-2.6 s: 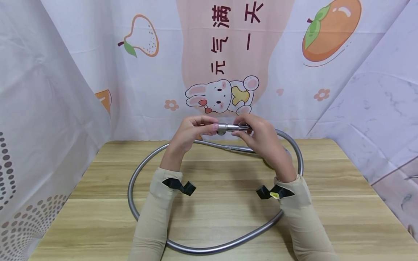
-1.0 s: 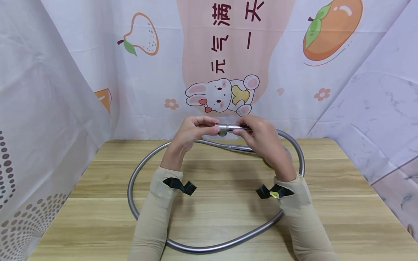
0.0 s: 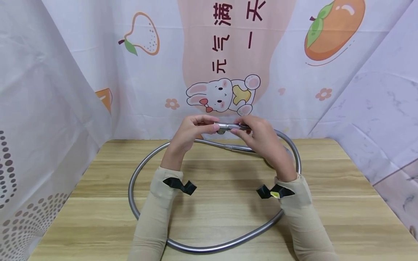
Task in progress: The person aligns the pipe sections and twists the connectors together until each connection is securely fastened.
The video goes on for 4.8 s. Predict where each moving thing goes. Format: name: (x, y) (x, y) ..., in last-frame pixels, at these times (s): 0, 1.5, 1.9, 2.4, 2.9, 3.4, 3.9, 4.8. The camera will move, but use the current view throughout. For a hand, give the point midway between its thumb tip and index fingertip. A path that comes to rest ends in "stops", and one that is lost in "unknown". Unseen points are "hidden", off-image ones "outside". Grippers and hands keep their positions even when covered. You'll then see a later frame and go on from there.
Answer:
small metal angle valve: (221, 128) (208, 126) (210, 124) (212, 124) (207, 123) (205, 120) (204, 122) (204, 136)
left hand: (217, 123) (201, 123) (204, 125) (206, 127) (201, 125) (199, 119) (197, 116) (198, 133)
right hand: (231, 129) (236, 127) (239, 127) (243, 128) (246, 127) (249, 124) (245, 122) (239, 134)

